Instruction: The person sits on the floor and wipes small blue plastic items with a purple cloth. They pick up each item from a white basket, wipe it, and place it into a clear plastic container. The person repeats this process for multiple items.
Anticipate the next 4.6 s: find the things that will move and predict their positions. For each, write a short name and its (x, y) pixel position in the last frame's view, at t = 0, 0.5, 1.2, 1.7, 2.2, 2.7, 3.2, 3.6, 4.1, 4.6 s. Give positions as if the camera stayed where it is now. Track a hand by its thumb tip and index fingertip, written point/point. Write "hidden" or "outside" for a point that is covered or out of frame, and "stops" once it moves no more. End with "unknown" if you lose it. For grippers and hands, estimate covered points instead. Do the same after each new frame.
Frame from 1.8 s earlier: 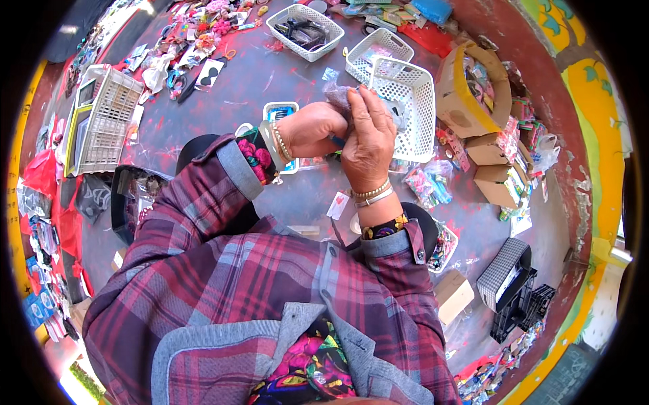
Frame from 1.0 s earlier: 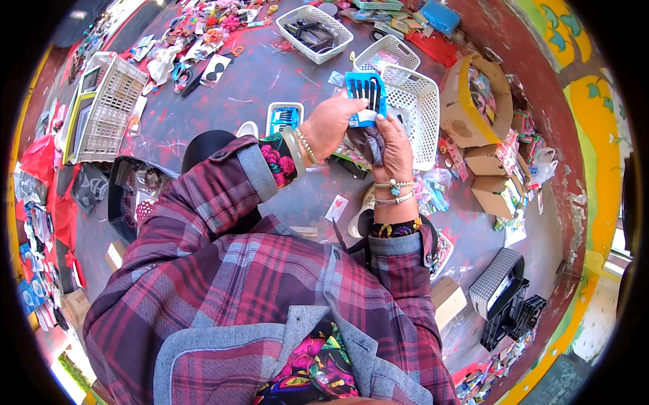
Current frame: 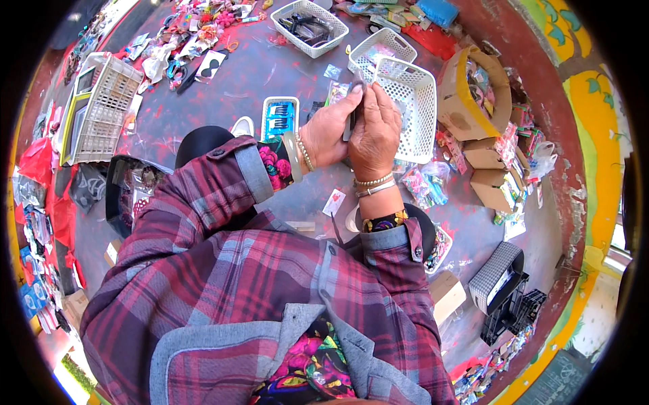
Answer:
purple cloth: (363, 85) (362, 110) (337, 119) (332, 123) (316, 153) (324, 165) (330, 177) (339, 179) (353, 100) (392, 97)
blue card of black hair clips: (352, 113) (284, 62) (282, 149) (284, 154) (282, 153) (283, 148) (283, 140) (285, 126) stops
blue card of black hair clips: hidden hidden (383, 115) (383, 115) (383, 115) (386, 108) (389, 99) (393, 90) (352, 136) (369, 135)
left hand: (362, 103)/(379, 94) (278, 53)/(293, 52) (275, 158)/(276, 141) (279, 163)/(283, 143) (282, 139)/(284, 134) (385, 119)/(394, 113) (392, 125)/(404, 114) (388, 79)/(410, 90) (350, 92)/(382, 100) (364, 117)/(378, 123)
right hand: (364, 109)/(370, 86) (371, 116)/(370, 103) (350, 128)/(347, 113) (345, 132)/(342, 118) (330, 162)/(324, 157) (330, 192)/(329, 193) (333, 194)/(331, 191) (357, 184)/(344, 173) (366, 129)/(363, 105) (398, 111)/(400, 96)

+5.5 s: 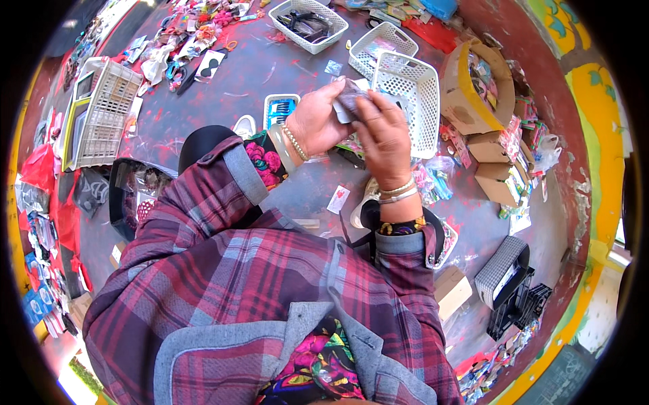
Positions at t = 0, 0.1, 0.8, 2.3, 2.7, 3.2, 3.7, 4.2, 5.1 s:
purple cloth: (352, 99) (388, 124) (385, 114) (348, 130) (343, 132) (322, 180) (332, 179) (330, 175) (363, 90)
blue card of black hair clips: (347, 105) (354, 91) (335, 88) (282, 140) (282, 144) hidden hidden hidden (285, 122)
blue card of black hair clips: hidden (387, 108) (387, 108) (387, 108) (387, 108) (387, 108) (397, 108) (408, 108) (356, 125)
left hand: (340, 77)/(364, 81) (338, 74)/(362, 76) (317, 68)/(337, 78) (286, 146)/(291, 135) (286, 152)/(292, 138) (362, 89)/(366, 79) (388, 118)/(401, 113) (404, 120)/(418, 106) (356, 90)/(381, 94)
right hand: (369, 118)/(369, 98) (403, 112)/(406, 96) (392, 115)/(393, 101) (360, 139)/(356, 123) (357, 142)/(351, 125) (337, 186)/(328, 181) (347, 187)/(336, 182) (348, 182)/(335, 174) (368, 121)/(366, 97)

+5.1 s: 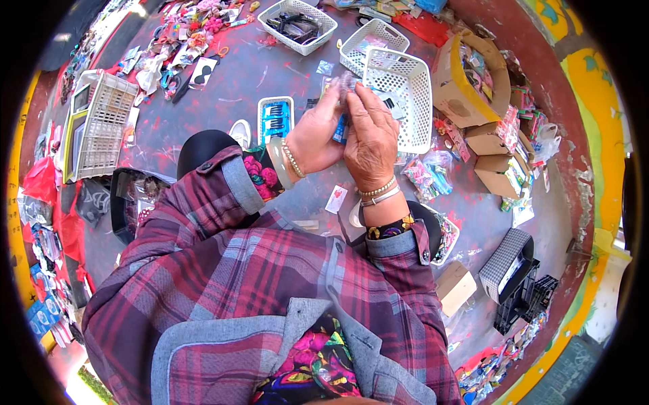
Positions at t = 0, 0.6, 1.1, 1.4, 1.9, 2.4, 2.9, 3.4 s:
purple cloth: (346, 87) (390, 123) (380, 139) (340, 96) (348, 89) (344, 111) (324, 122) (317, 138)
blue card of black hair clips: (341, 124) (359, 106) (368, 102) (332, 106) (333, 112) (270, 102) (275, 125) (275, 127)
left hand: (339, 88)/(366, 90) (344, 87)/(371, 92) (337, 81)/(353, 92) (322, 74)/(347, 82) (332, 91)/(354, 93) (272, 102)/(275, 96) (269, 124)/(270, 123) (276, 130)/(274, 124)
right hand: (353, 119)/(349, 94) (402, 104)/(396, 94) (382, 106)/(386, 91) (359, 114)/(361, 95) (356, 112)/(353, 89) (359, 119)/(354, 103) (342, 136)/(335, 119) (336, 150)/(327, 134)

